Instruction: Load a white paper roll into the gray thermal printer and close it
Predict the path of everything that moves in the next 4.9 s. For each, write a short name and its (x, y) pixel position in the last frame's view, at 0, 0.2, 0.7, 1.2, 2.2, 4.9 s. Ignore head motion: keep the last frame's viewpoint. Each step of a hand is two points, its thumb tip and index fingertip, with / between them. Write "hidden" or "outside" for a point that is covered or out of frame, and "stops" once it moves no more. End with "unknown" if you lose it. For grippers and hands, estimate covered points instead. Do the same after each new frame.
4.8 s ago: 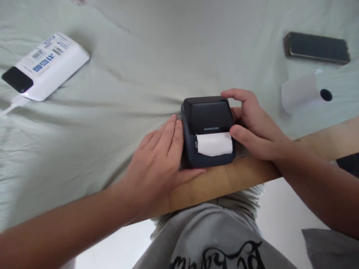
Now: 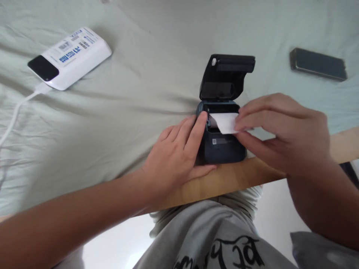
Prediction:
white paper roll with wide black core: (224, 123) (224, 127) hidden hidden hidden (299, 108)
left hand: (217, 163)/(206, 115) (210, 160)/(220, 136) (209, 160)/(221, 146) (211, 159)/(216, 126) (213, 160)/(201, 120) (215, 162)/(205, 116)
right hand: (231, 124)/(231, 131) (233, 142)/(231, 144) (265, 119)/(256, 95) (250, 136)/(229, 124) (243, 140)/(232, 116) (264, 118)/(282, 90)

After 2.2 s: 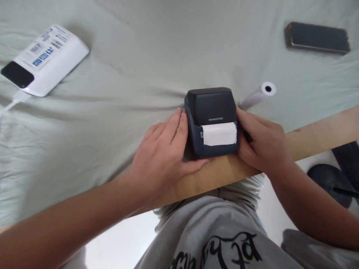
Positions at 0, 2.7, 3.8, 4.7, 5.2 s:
white paper roll with narrow core: (259, 95) (259, 95) (242, 92) (209, 106) (214, 107)
left hand: (206, 155)/(189, 113) (208, 157)/(192, 109) (207, 155)/(193, 107) stops
right hand: (236, 131)/(223, 106) (256, 105)/(274, 72) (234, 105)/(238, 94) (216, 105)/(217, 107) (235, 108)/(236, 113)

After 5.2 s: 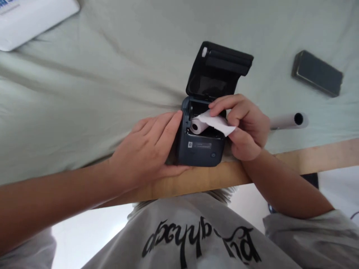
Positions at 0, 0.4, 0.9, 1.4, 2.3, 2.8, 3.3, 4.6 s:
white paper roll with narrow core: (206, 123) (205, 128) (207, 123) (275, 101) (211, 109) (206, 131) (206, 133) hidden
left hand: (193, 162)/(186, 113) (193, 166)/(185, 113) (192, 164)/(185, 113) (192, 162)/(185, 113) (193, 164)/(184, 113) (185, 161)/(201, 138) (183, 159)/(188, 147) (191, 164)/(181, 114)
right hand: (226, 132)/(226, 133) (233, 130)/(217, 134) (211, 128)/(200, 120) (276, 92)/(245, 82) (205, 119)/(207, 118) (207, 153)/(208, 147) (244, 118)/(241, 77) (220, 105)/(215, 105)

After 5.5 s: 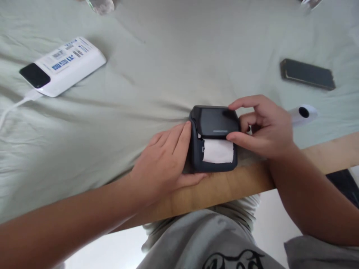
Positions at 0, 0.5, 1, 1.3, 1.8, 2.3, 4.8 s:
white paper roll with narrow core: hidden (214, 131) (277, 113) (261, 117) (251, 117) stops
white paper roll with wide black core: (303, 114) (303, 114) (303, 114) (303, 114) (292, 116) (318, 117) hidden
left hand: (207, 171)/(194, 123) (204, 170)/(195, 125) (204, 169)/(194, 124) (206, 169)/(194, 125) (203, 168)/(195, 125) (205, 170)/(194, 126) (196, 165)/(204, 128)
right hand: (216, 132)/(222, 110) (213, 128)/(209, 121) (246, 114)/(256, 112) (235, 121)/(250, 114) (276, 119)/(288, 98) (246, 143)/(255, 116) unknown

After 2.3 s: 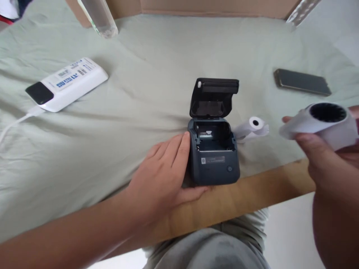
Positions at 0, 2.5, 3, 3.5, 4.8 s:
gray thermal printer: (214, 152) (212, 145) (211, 145) (205, 142) (212, 143)
white paper roll with narrow core: (250, 128) (250, 128) (250, 128) (250, 128) (251, 119)
left hand: (207, 183)/(193, 136) (197, 177)/(204, 138) (196, 177)/(204, 139) (194, 174)/(194, 133) (201, 174)/(191, 126)

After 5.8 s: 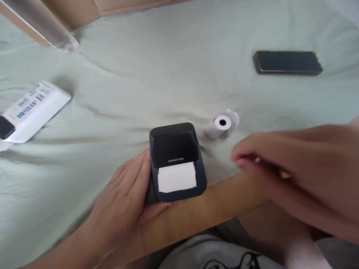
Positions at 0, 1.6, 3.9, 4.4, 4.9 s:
white paper roll with narrow core: (220, 126) (220, 126) (220, 126) (224, 130) (190, 146)
left hand: (166, 193)/(156, 147) (174, 194)/(159, 146) (167, 202)/(158, 155) stops
right hand: (226, 163)/(234, 174) (207, 161)/(211, 164) (238, 113)/(251, 77) (204, 140)/(213, 126) (180, 154)/(158, 136)

